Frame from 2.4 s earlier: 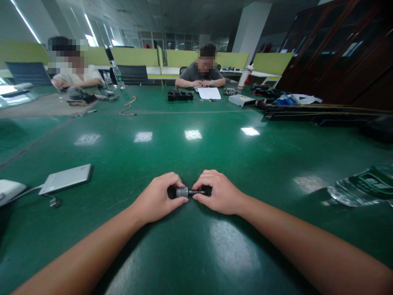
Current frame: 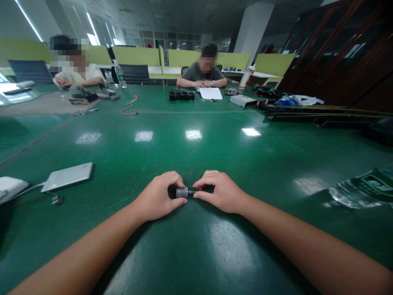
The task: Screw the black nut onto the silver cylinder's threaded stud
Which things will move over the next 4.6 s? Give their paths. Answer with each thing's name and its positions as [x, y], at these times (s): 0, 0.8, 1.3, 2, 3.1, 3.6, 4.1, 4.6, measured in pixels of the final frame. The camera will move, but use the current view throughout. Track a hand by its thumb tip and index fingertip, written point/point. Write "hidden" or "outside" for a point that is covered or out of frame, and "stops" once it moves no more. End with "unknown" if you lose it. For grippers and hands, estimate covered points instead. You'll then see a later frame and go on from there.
black nut: [195, 192] [197, 193] [197, 194] [198, 195] [203, 190] [206, 182] [195, 191] [197, 193]
right hand: [194, 195]/[192, 191] [194, 199]/[190, 196] [195, 199]/[192, 196] [198, 199]/[194, 196] [202, 194]/[199, 192] [206, 184]/[203, 184] [194, 195]/[191, 190] [195, 199]/[190, 194]

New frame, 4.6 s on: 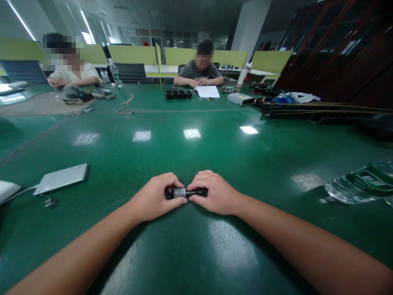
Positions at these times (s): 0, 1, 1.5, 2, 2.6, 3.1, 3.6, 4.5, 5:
black nut: [193, 193] [193, 194] [193, 193] [194, 193] [196, 192] [199, 188] [201, 185] [191, 191] [192, 192]
right hand: [190, 198]/[186, 194] [193, 197]/[189, 195] [194, 198]/[190, 195] [195, 197]/[191, 195] [197, 197]/[194, 195] [199, 191]/[196, 190] [200, 189]/[196, 187] [189, 197]/[185, 193] [191, 196]/[186, 193]

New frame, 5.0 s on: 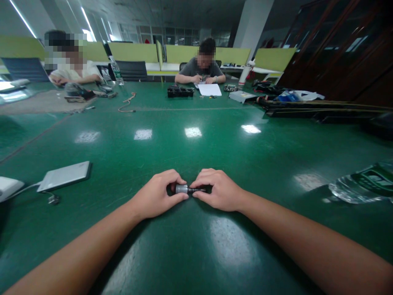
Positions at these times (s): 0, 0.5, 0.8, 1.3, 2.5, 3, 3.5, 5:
black nut: [194, 190] [196, 190] [196, 190] [197, 190] [200, 188] [204, 181] [196, 188] [197, 189]
left hand: [187, 196]/[185, 189] [187, 196]/[185, 190] [187, 196]/[185, 189] [187, 197]/[185, 189] [186, 193]/[183, 186] [183, 189]/[180, 184] [186, 193]/[186, 186] [187, 196]/[185, 189]
right hand: [194, 194]/[189, 191] [196, 194]/[190, 192] [196, 194]/[192, 192] [198, 194]/[193, 192] [201, 192]/[198, 190] [204, 185]/[202, 184] [195, 193]/[190, 187] [195, 194]/[192, 191]

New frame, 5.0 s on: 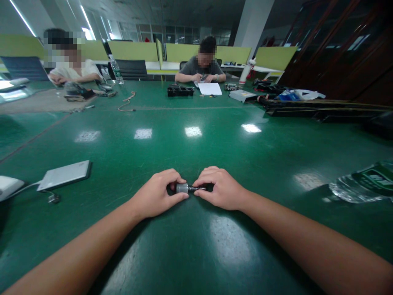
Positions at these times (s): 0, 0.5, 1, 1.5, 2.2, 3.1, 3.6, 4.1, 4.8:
right hand: [195, 193]/[192, 191] [197, 192]/[194, 190] [199, 192]/[196, 189] [202, 189]/[199, 186] [198, 188]/[196, 186] [193, 194]/[190, 191] [195, 194]/[191, 191] [197, 193]/[193, 191] [197, 194]/[195, 191]

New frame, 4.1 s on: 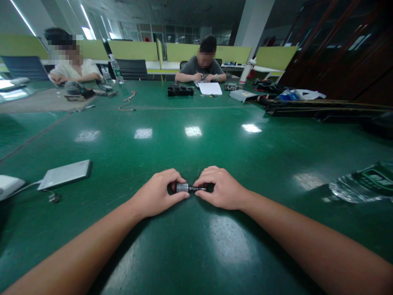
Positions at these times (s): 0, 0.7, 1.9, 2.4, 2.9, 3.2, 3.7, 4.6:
black nut: [197, 188] [198, 188] [206, 181] [195, 186] [194, 188] stops
right hand: [197, 193]/[194, 191] [197, 194]/[195, 190] [206, 184]/[204, 182] [194, 191]/[191, 186] [191, 193]/[188, 190] [192, 193]/[189, 190] [194, 194]/[191, 190] [198, 193]/[195, 190]

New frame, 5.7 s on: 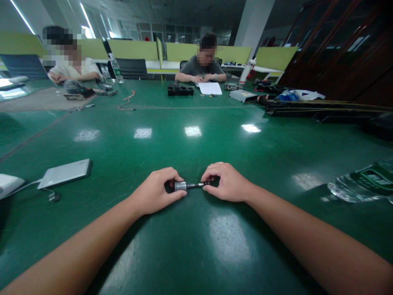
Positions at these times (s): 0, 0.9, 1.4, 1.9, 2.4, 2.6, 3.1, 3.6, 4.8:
black nut: [206, 183] [194, 187] [191, 189] [191, 187] [189, 188] [190, 187] [190, 187] [191, 188] [194, 187]
right hand: [206, 186]/[204, 185] [193, 192]/[189, 188] [190, 194]/[186, 190] [191, 194]/[186, 188] [187, 193]/[185, 189] [189, 194]/[185, 190] [189, 192]/[186, 189] [191, 193]/[188, 190] [194, 190]/[192, 188]

